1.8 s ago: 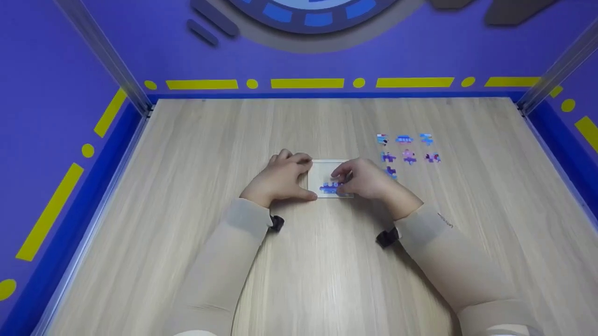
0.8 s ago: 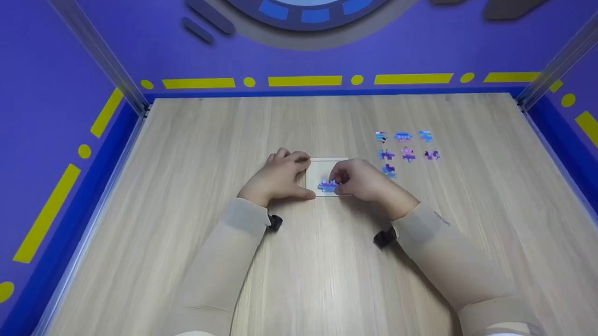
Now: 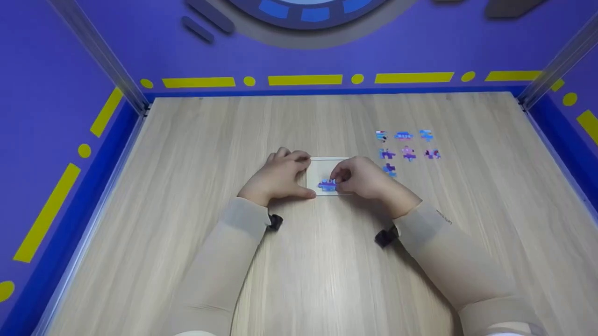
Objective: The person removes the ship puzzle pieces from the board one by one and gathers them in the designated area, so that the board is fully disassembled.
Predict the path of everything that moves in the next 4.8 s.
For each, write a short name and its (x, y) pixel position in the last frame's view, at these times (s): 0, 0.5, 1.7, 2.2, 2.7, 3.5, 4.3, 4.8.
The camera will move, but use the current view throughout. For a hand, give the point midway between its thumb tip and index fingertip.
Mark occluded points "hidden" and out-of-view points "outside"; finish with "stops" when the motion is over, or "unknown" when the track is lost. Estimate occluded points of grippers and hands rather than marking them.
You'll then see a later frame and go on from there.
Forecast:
wide blue-purple puzzle edge piece: (327, 185) (329, 177) (387, 167) (407, 162) (413, 167) stops
right hand: (338, 188) (340, 179) (395, 166) (415, 161) (422, 164) (422, 170) (413, 164) (382, 161)

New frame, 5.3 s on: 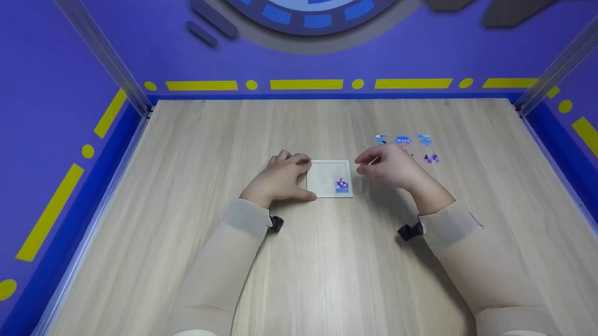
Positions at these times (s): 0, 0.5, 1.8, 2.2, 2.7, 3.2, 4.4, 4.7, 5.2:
blue corner puzzle piece with life ring: (342, 186) (342, 186) (342, 187) (341, 186) (341, 186) (342, 184) (385, 164) (407, 163) (425, 160)
right hand: (360, 171) (347, 180) (343, 189) (345, 189) (344, 189) (345, 184) (385, 161) (406, 160) (427, 157)

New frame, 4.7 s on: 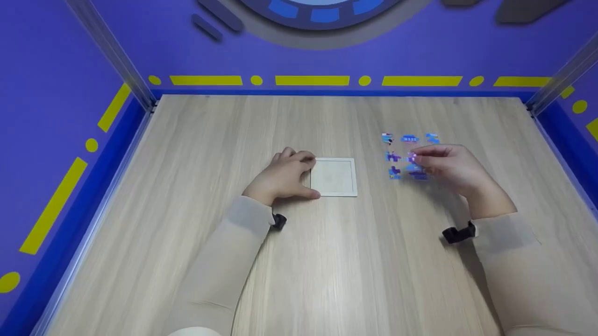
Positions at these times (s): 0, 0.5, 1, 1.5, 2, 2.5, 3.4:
blue corner puzzle piece with life ring: (414, 162) (433, 160) (445, 161) (447, 167) (445, 172) stops
right hand: (413, 160) (434, 157) (444, 158) (448, 165) (447, 170) stops

